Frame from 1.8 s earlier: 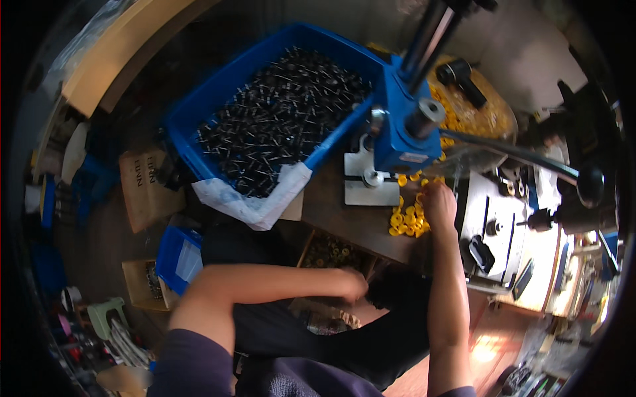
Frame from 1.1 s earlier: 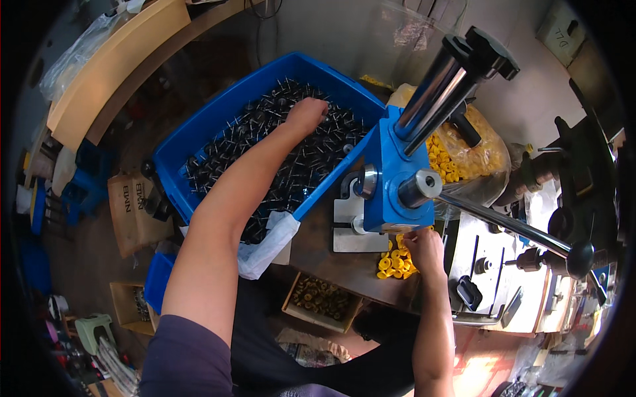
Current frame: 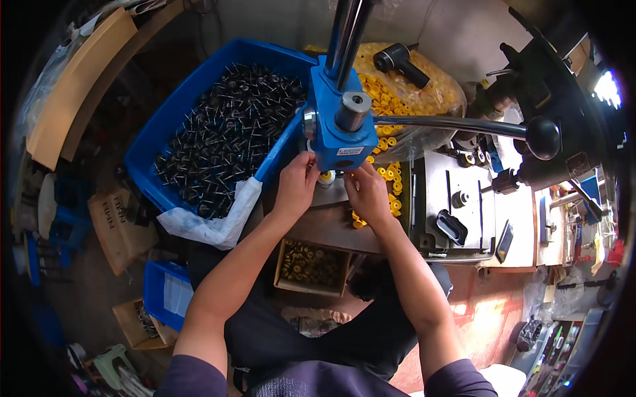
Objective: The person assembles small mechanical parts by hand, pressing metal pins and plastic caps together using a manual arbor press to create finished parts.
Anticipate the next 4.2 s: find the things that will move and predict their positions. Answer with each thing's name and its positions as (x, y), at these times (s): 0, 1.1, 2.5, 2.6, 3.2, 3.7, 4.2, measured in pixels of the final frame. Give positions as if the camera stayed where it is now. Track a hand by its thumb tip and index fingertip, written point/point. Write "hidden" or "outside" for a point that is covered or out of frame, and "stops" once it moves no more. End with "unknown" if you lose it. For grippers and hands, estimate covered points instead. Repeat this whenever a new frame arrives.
steel press lever with black ball knob: (467, 124) (412, 204) (394, 193) (391, 194) (478, 119) stops
black rotor with metal pin: (313, 165) (328, 173) (327, 170) (325, 174) (310, 161) (309, 165) (314, 170)
yellow plastic cap: (326, 178) hidden hidden hidden (314, 158) (314, 161) (315, 164)
yellow plastic cap: hidden hidden hidden hidden (385, 177) (359, 177) (327, 177)
left hand: (319, 167)/(316, 162) (332, 182)/(319, 167) (330, 181)/(320, 167) (329, 182)/(321, 167) (324, 170)/(316, 155) stops
right hand: (348, 178)/(346, 170) (456, 255)/(447, 227) (410, 234)/(404, 216) (413, 236)/(403, 221) (382, 180)/(380, 174) (346, 167)/(346, 160) (356, 175)/(353, 167)

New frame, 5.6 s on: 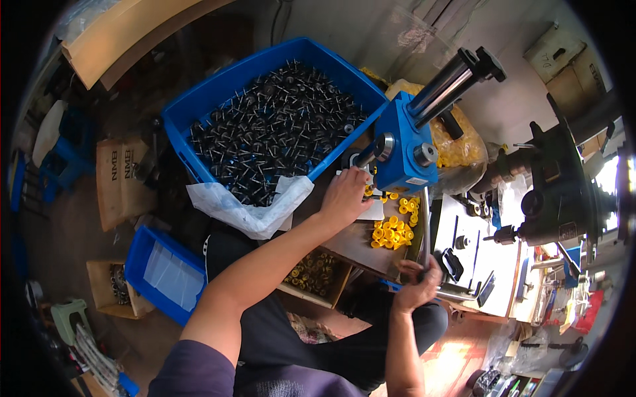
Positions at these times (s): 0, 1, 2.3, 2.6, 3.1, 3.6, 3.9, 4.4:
steel press lever with black ball knob: (426, 228) (506, 184) (506, 184) (506, 184) (511, 196) (404, 208) (489, 215) (506, 178)
yellow plastic cap: hidden hidden (360, 192) hidden hidden hidden hidden (351, 177)
left hand: (370, 197)/(364, 181) (352, 121)/(359, 120) (361, 181)/(355, 177) (365, 189)/(360, 179) (359, 196)/(359, 173) (354, 196)/(349, 172) (369, 192)/(361, 174) (360, 188)/(351, 175)
right hand: (437, 270)/(428, 256) (399, 225)/(401, 216) (383, 200)/(381, 190) (394, 201)/(391, 193) (542, 190)/(523, 175) (414, 258)/(411, 246) (527, 268)/(518, 236) (395, 198)/(396, 197)

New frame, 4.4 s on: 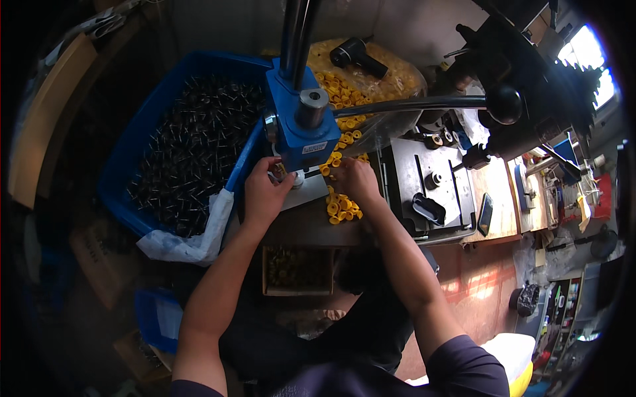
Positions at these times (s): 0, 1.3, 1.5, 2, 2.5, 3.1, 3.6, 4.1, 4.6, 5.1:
steel press lever with black ball knob: (437, 102) (437, 102) (437, 102) (387, 183) (413, 150) (425, 101) stops
black rotor with metal pin: (277, 173) (297, 173) (294, 176) (301, 172) (298, 171) (276, 225) hidden hidden hidden hidden
black rotor with metal pin: hidden hidden hidden hidden hidden hidden hidden (207, 130) (279, 170) (279, 174)
yellow plastic cap: (278, 168) (299, 169) (295, 172) (301, 169) (299, 168) (273, 215) hidden hidden hidden hidden
left hand: (292, 174)/(279, 165) (302, 182)/(291, 163) (301, 182)/(285, 163) (307, 179)/(291, 166) (307, 179)/(290, 161) (277, 196)/(280, 217) (173, 115)/(170, 107) (200, 127)/(202, 124) (279, 169)/(284, 164) (289, 171)/(286, 166)
right hand: (341, 167)/(343, 165) (360, 149)/(358, 140) (540, 138)/(502, 82) (421, 232)/(417, 205) (505, 197)/(491, 169) (336, 165)/(333, 156) (335, 179)/(335, 178) (343, 176)/(340, 171) (307, 179)/(304, 174) (323, 174)/(318, 169)

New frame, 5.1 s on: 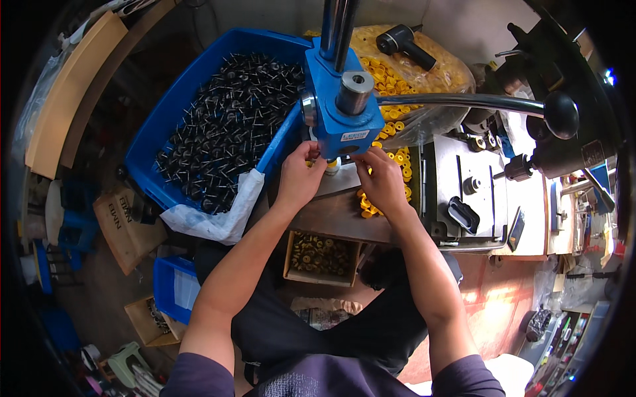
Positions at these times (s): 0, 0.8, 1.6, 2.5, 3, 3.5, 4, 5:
steel press lever with black ball knob: (477, 101) (439, 176) (474, 95) (485, 101) (485, 101) (480, 97) (422, 181) (479, 100)
black rotor with metal pin: (314, 159) (331, 160) (328, 154) (308, 157) (322, 163) (329, 161) (335, 159) (336, 231)
yellow plastic cap: (332, 163) hidden hidden (315, 152) (332, 158) (332, 156) (337, 156) (339, 231)
left hand: (325, 158)/(322, 152) (337, 167)/(321, 153) (336, 163)/(322, 147) (323, 160)/(313, 151) (334, 166)/(326, 152) (338, 168)/(321, 147) (340, 167)/(326, 153) (336, 245)/(342, 235)
right hand: (360, 165)/(356, 159) (502, 234)/(492, 204) (572, 126)/(544, 72) (345, 169)/(341, 163) (371, 160)/(364, 152) (599, 171)/(571, 83) (445, 233)/(433, 214) (374, 181)/(373, 169)

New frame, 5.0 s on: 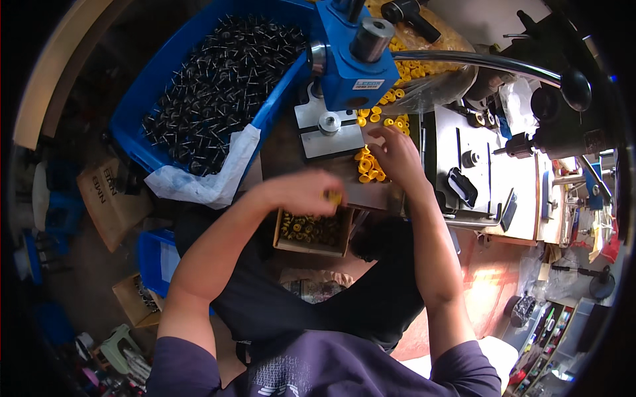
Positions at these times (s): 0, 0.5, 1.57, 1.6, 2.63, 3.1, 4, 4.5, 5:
steel press lever with black ball knob: (497, 62) (497, 62) (497, 62) (497, 62) (497, 62) (495, 61) (484, 87) (488, 75) (488, 75)
black rotor with metal pin: hidden hidden (303, 44) (302, 40) (321, 121) (330, 121) (330, 118) (316, 117) (308, 114)
yellow plastic cap: hidden hidden (374, 138) (374, 135) hidden hidden hidden (320, 113) (312, 111)
left hand: (333, 211)/(339, 202) (323, 226)/(323, 222) (296, 40)/(295, 37) (298, 38)/(296, 34) (332, 122)/(325, 108) (336, 131)/(325, 114) (336, 126)/(323, 110) (330, 120)/(316, 106) (324, 117)/(312, 110)
right hand: (374, 146)/(372, 135) (368, 146)/(367, 145) (372, 143)/(374, 134) (374, 141)/(377, 133) (353, 136)/(352, 124) (597, 84)/(567, 36) (593, 164)/(571, 90) (392, 130)/(395, 127) (351, 121)/(349, 111)

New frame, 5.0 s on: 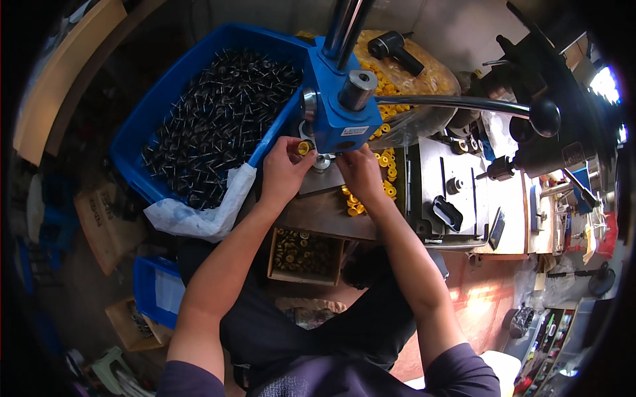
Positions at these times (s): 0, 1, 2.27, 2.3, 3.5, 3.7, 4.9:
steel press lever with black ball knob: (467, 102) (468, 100) (472, 102) (472, 102) (472, 102) (472, 102) (442, 151)
black rotor with metal pin: (299, 151) (321, 158) (312, 164) (316, 168) hidden hidden hidden
black rotor with metal pin: hidden hidden hidden hidden (233, 134) (292, 158) (320, 158)
yellow plastic cap: (303, 148) (324, 154) (315, 164) (323, 170) hidden hidden hidden
left hand: (314, 154)/(303, 146) (335, 168)/(315, 142) (322, 162)/(317, 154) (321, 164)/(319, 158) (233, 143)/(232, 136) (282, 155)/(285, 146) (326, 165)/(312, 147)
right hand: (339, 156)/(337, 147) (589, 144)/(550, 73) (387, 154)/(383, 145) (378, 162)/(374, 153) (347, 155)/(349, 149) (332, 159)/(333, 150) (525, 194)/(502, 179)

